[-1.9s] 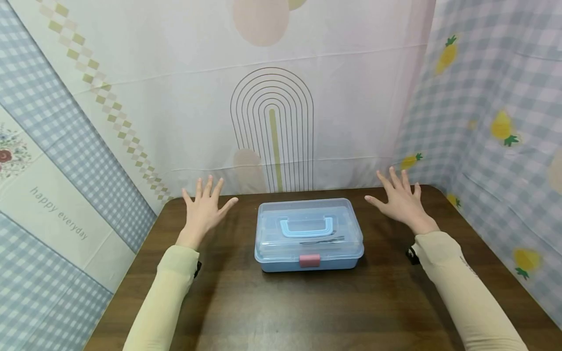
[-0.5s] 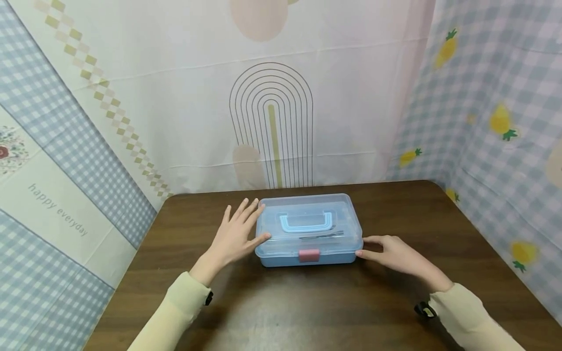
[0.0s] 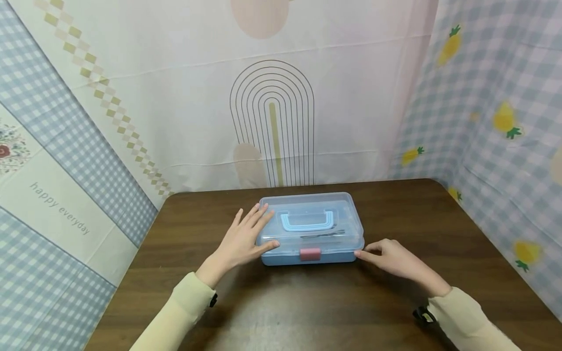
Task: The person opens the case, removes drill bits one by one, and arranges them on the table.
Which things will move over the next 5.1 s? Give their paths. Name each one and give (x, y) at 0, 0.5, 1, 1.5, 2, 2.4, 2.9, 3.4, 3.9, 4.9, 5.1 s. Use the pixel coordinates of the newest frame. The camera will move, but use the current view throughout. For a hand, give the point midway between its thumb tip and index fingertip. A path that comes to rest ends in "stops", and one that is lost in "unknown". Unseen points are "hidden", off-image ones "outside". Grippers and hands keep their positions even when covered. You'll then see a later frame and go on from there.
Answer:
right hand: (358, 257) (344, 264) (331, 264) (321, 262) (318, 257) (318, 256) (318, 256) (318, 253) (319, 252) (321, 262) (321, 264)

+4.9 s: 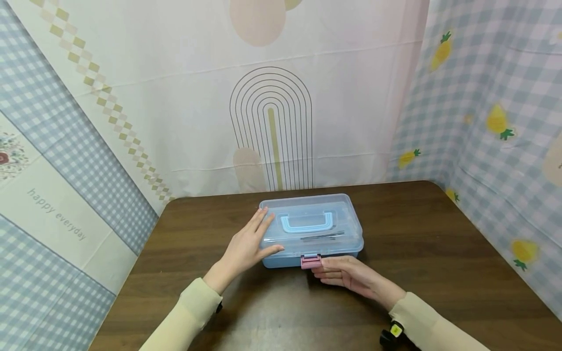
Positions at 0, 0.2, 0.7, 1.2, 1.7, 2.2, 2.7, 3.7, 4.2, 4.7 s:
left hand: (280, 231) (280, 231) (280, 231) (280, 231) (281, 233) (282, 241) (281, 240) (277, 218) (276, 205) (275, 189)
right hand: (320, 263) (321, 266) (321, 269) (315, 271) (315, 270) (315, 270) (315, 273) stops

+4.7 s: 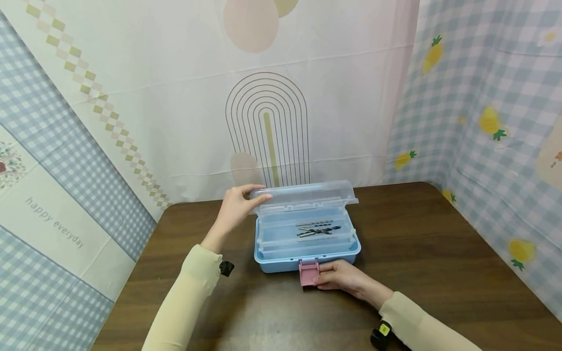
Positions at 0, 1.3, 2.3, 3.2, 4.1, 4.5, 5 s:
left hand: (271, 193) (268, 165) (258, 160) (260, 181) (263, 192) stops
right hand: (313, 278) (313, 275) (313, 276) (315, 282) (313, 287) (317, 289) (356, 275)

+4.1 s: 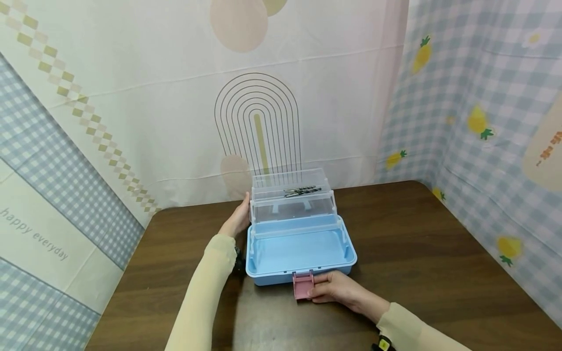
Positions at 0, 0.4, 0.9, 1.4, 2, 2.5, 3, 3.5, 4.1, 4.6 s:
left hand: (254, 194) (252, 194) (251, 194) (251, 196) (245, 192) (254, 170) (275, 172) (295, 182) (297, 191) (295, 193)
right hand: (308, 290) (311, 292) (350, 276) (360, 232) (346, 234) stops

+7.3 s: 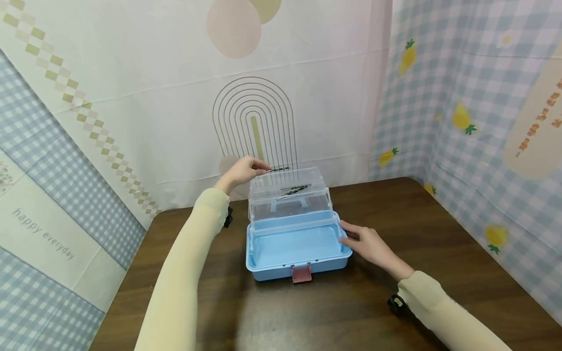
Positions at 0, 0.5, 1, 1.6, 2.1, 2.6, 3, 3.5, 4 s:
dark metal drill bit: (277, 171) (244, 158) (220, 157) (219, 181) (218, 200) (217, 218) (219, 225) (220, 230) (220, 230)
left hand: (269, 171) (237, 159) (213, 159) (213, 181) (212, 199) (212, 216) (214, 224) stops

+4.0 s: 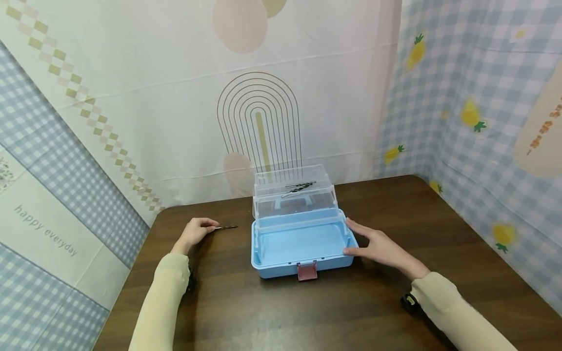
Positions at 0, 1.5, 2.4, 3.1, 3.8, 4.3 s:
left hand: (218, 226) (219, 225) (220, 221) (223, 197) (243, 176) (273, 176)

